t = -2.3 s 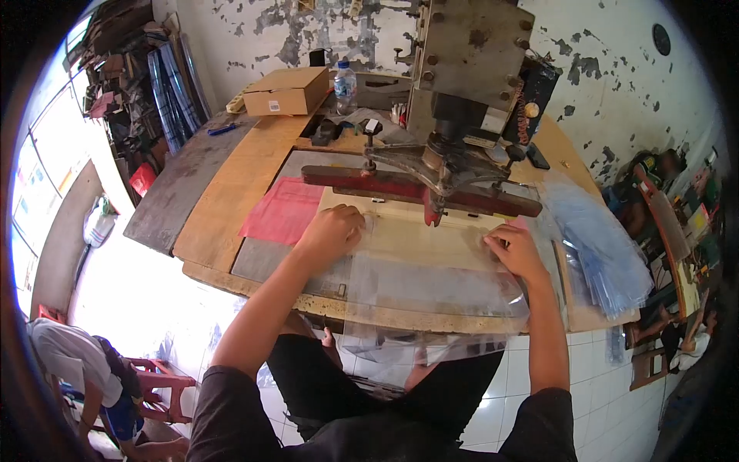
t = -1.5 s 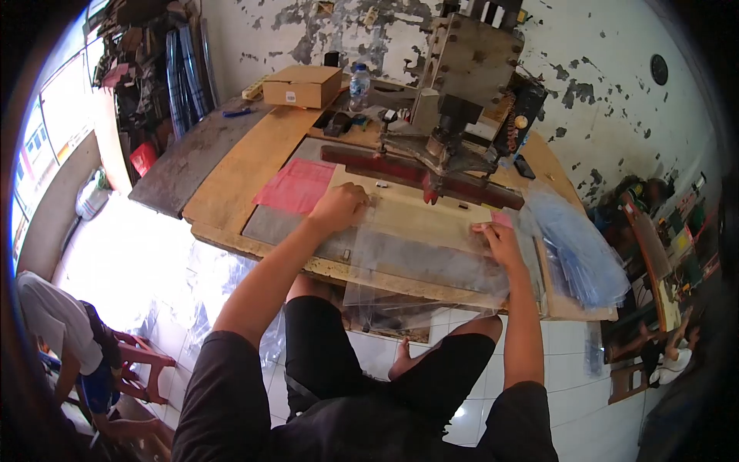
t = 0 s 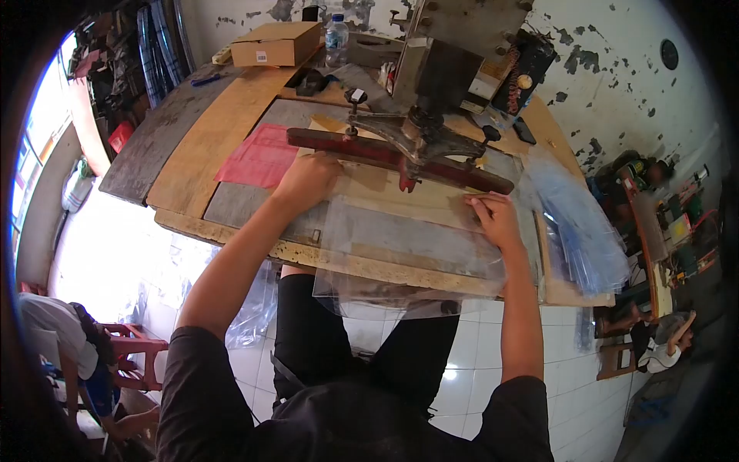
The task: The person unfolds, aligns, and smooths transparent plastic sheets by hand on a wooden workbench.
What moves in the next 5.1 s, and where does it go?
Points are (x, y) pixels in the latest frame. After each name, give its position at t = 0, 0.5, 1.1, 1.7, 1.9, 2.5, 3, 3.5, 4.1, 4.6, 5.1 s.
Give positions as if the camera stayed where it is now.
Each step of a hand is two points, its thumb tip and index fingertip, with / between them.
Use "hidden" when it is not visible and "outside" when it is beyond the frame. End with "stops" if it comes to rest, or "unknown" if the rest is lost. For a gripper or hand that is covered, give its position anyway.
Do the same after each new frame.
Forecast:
transparent plastic sheet: (410, 243) (406, 241) (406, 238) (400, 235) (400, 231) (399, 231) (408, 234) stops
left hand: (333, 179)/(340, 172) (331, 179)/(341, 171) (331, 181)/(340, 172) (318, 215)/(330, 194) (321, 217)/(333, 197) (323, 216)/(332, 200) (330, 215)/(338, 196) (329, 213)/(336, 199) (318, 210)/(318, 207) (315, 208)/(312, 212) (316, 208)/(313, 211)
right hand: (472, 200)/(469, 204) (473, 199)/(470, 199) (475, 199)/(472, 201) (485, 208)/(477, 208) (496, 226)/(481, 222) (503, 235)/(489, 229) (498, 236)/(488, 228) (497, 237)/(487, 232) (499, 239)/(495, 236) (503, 243)/(501, 244) (504, 242)/(503, 246)

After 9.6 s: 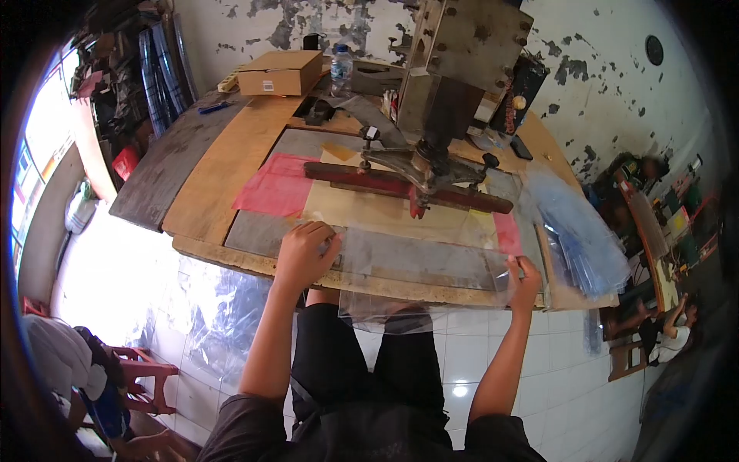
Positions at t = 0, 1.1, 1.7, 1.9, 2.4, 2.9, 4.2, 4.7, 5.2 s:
transparent plastic sheet: (424, 263) (410, 268) (403, 289) (404, 290) (399, 290) (403, 286) (407, 290) (399, 280) (401, 280)
left hand: (337, 238)/(330, 239) (346, 246)/(339, 225) (325, 226)/(323, 211) (332, 225)/(335, 210) (328, 233)/(329, 230) (334, 242)/(333, 231) (331, 239)/(332, 244) (322, 225)/(326, 229) (315, 227)/(321, 228)
right hand: (510, 257)/(508, 266) (494, 246)/(494, 231) (488, 266)/(493, 244) (484, 268)/(489, 243) (482, 276)/(485, 253) (490, 274)/(493, 244) (496, 261)/(486, 259) (499, 276)/(488, 257) (488, 273)/(497, 258)

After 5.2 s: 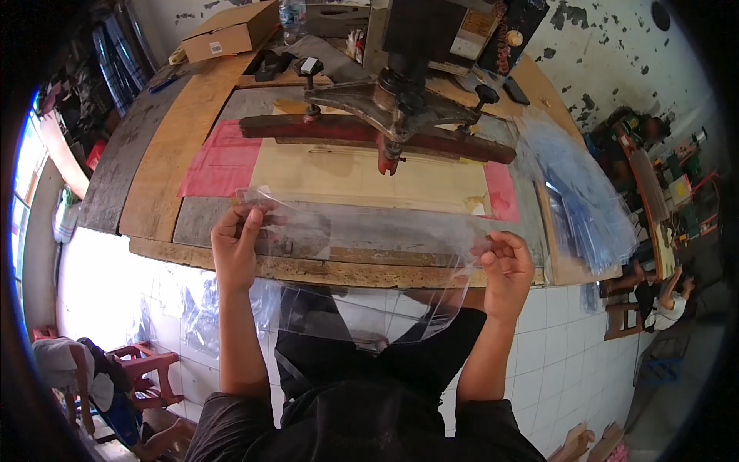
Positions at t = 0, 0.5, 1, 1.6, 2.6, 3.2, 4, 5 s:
transparent plastic sheet: (364, 269) (362, 271) (357, 273) (376, 280) stops
left hand: (254, 209)/(264, 207) (239, 212)/(250, 212) (250, 212)/(261, 209) (286, 230)/(295, 213) (296, 230)/(300, 231) (293, 225)/(290, 204) (293, 226)/(281, 194) (292, 227)/(292, 216)
right hand: (479, 255)/(490, 233) (485, 266)/(504, 248) (483, 244)/(483, 237) (486, 226)/(482, 223) (494, 224)/(483, 230) (486, 227)/(488, 214) (481, 226)/(479, 220) (480, 226)/(478, 221)

